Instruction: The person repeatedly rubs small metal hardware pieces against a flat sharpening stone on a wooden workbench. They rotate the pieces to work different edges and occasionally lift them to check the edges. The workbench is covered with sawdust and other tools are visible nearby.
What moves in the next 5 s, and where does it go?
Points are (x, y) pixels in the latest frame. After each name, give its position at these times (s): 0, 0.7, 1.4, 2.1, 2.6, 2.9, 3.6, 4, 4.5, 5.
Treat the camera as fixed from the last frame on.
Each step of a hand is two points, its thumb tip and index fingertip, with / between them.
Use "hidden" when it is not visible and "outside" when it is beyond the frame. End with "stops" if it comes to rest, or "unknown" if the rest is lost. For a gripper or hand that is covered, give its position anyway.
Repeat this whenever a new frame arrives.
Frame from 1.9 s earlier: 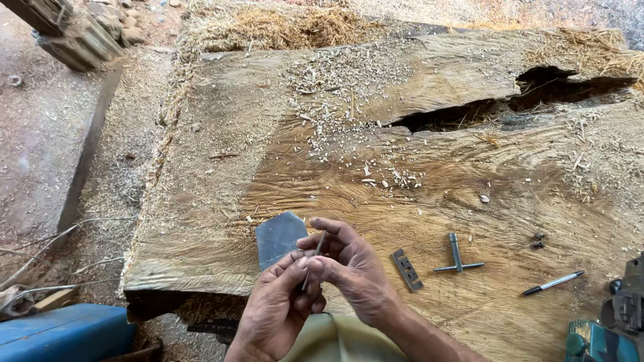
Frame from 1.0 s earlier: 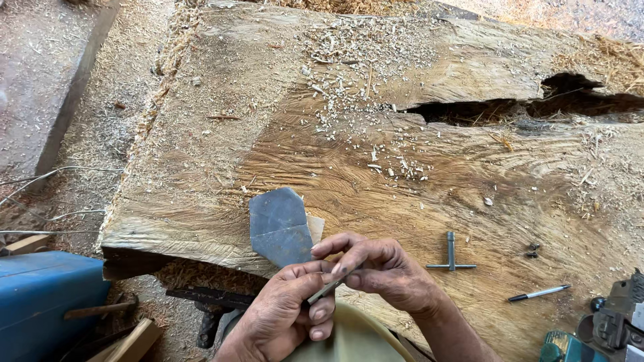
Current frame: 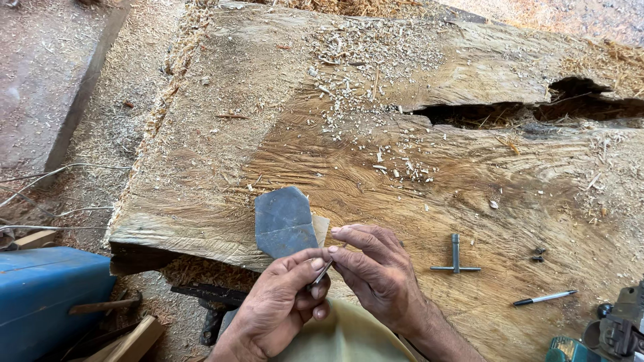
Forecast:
slotted metal planer blade: (324, 269) (276, 229) (301, 235) (293, 218) (289, 225) (302, 229) (294, 217) (299, 241) (296, 220) (295, 217)
left hand: (318, 260)/(331, 258) (276, 239)/(271, 213) (292, 252)/(285, 213) (290, 248)/(284, 223) (285, 246)/(283, 228) (291, 241)/(288, 228) (291, 243)/(284, 231) stops
right hand: (336, 268)/(331, 250) (310, 248)/(307, 227) (313, 260)/(317, 235) stops

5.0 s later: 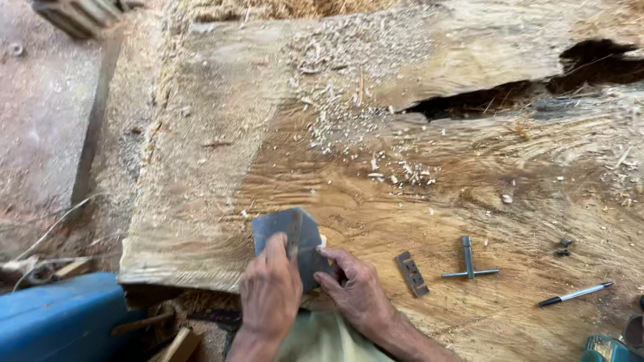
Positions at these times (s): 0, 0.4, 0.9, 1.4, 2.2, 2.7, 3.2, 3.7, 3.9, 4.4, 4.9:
slotted metal planer blade: (294, 233) (300, 248) (287, 230) (294, 235) (309, 258) (297, 238) (294, 251) (303, 250) (306, 263) (278, 219) (297, 235)
flat gray sharpening stone: (289, 245) (288, 247) (289, 247) (289, 245) (288, 243) (288, 248) (287, 249) (285, 248) (284, 248) (292, 252) (293, 272)
left hand: (296, 264)/(287, 250) (293, 259)/(286, 248) (292, 257)/(287, 253) (294, 256)/(287, 249) (299, 260)/(293, 245) (294, 257)/(289, 247) (290, 262)/(284, 262) (300, 269)/(291, 271) (301, 270)/(292, 270) (278, 237)/(272, 242) (296, 253)/(289, 260)
right hand: (319, 277)/(322, 250) (317, 278)/(321, 252) (317, 279)/(321, 251) (317, 278)/(322, 250) (317, 277)/(320, 250) (317, 278)/(319, 252) (317, 280)/(320, 251) (317, 281)/(319, 252) (314, 281)/(317, 254) (318, 283)/(320, 257) (325, 298)/(319, 270)

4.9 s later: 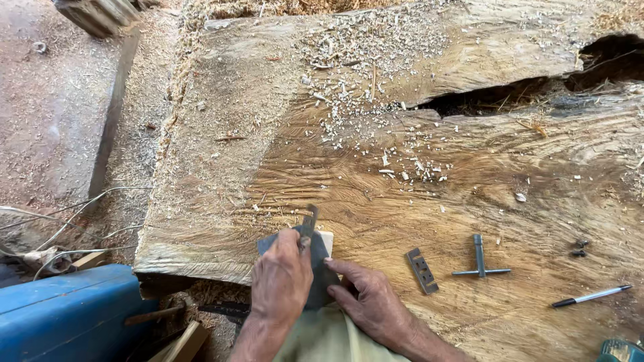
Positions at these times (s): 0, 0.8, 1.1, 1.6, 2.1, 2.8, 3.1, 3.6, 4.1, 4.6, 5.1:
slotted metal planer blade: (307, 229) (308, 222) (305, 208) (304, 229) (327, 229) (334, 229) (338, 232) (342, 239) (353, 245) (360, 196) (375, 167)
left hand: (306, 248)/(298, 254) (306, 243)/(297, 247) (302, 225)/(295, 229) (287, 241)/(304, 235) (310, 238)/(327, 231) (319, 241)/(334, 237) (320, 239)/(335, 238) (329, 249)/(343, 245) (335, 257)/(351, 234) (347, 202)/(364, 188) (359, 169)/(376, 169)
right hand: (333, 292)/(328, 265) (332, 291)/(328, 265) (331, 291)/(328, 262) (339, 263)/(342, 225) (317, 250)/(332, 183) (321, 247)/(337, 186) (334, 253)/(342, 188) (339, 248)/(340, 191) (392, 193)/(362, 194) (383, 195)/(362, 164) (394, 171)/(373, 142)

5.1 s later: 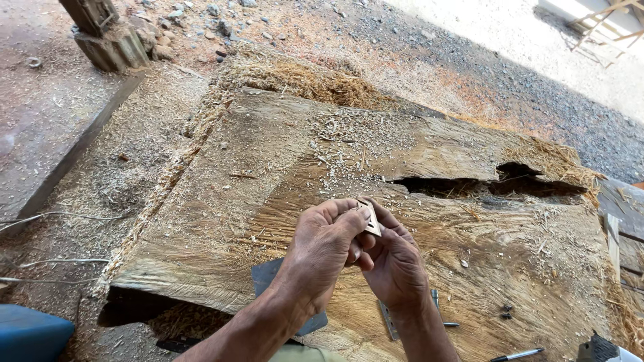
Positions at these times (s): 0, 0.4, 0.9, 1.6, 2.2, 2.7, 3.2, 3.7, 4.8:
slotted metal planer blade: (369, 217) (370, 213) (370, 214) (318, 264) (289, 295) (289, 293) (291, 288) (290, 269) (292, 287)
left hand: (364, 213)/(373, 217) (367, 205)/(374, 220) (365, 205)/(370, 217) (317, 261)/(322, 254) (283, 303)/(280, 273) (288, 295)/(285, 263) (287, 290)/(284, 262) (285, 286)/(283, 258) (283, 292)/(286, 257)
right hand: (380, 224)/(365, 202) (381, 222)/(367, 200) (380, 222)/(367, 199) (341, 258)/(332, 235) (315, 320)/(309, 291) (317, 329)/(307, 295) (321, 338)/(306, 299) stops

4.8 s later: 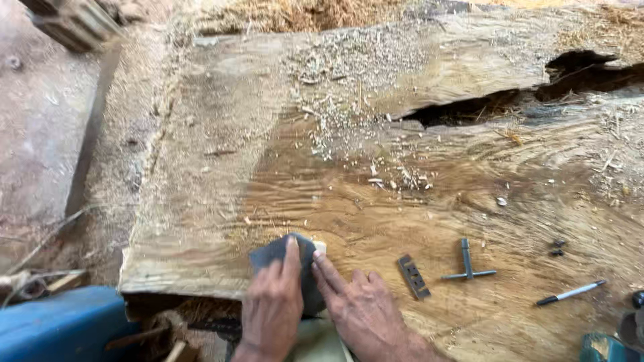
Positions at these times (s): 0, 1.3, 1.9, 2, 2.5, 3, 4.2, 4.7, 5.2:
slotted metal planer blade: (300, 256) (306, 260) (307, 257) (300, 236) (304, 256) (305, 261) (304, 263) (300, 245) (300, 237)

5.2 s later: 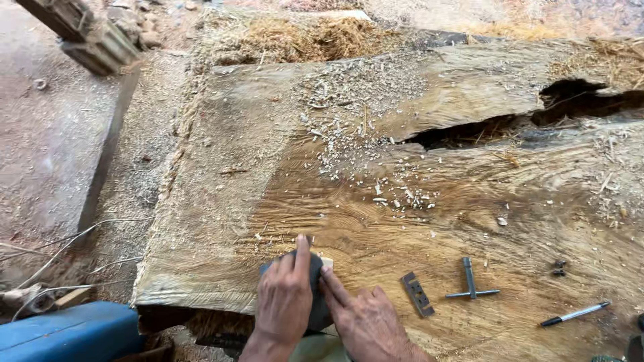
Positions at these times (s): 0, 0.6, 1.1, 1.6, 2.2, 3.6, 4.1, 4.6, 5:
slotted metal planer blade: (308, 253) (302, 272) (325, 278) (330, 281) (335, 272) (358, 226) (370, 206) (368, 200) (369, 201)
left hand: (301, 276)/(297, 239) (288, 270)/(310, 261) (313, 271)/(327, 267) (315, 272)/(327, 273) (324, 273)/(336, 267) (341, 222)/(355, 219) (350, 200)/(362, 203) (349, 193)/(359, 206) (351, 193)/(362, 206)
right hand: (349, 318)/(328, 283) (340, 267)/(336, 229) (325, 255)/(309, 239) (330, 261)/(316, 241) (339, 286)/(336, 232) (386, 216)/(353, 193) (392, 200)/(361, 175) stops

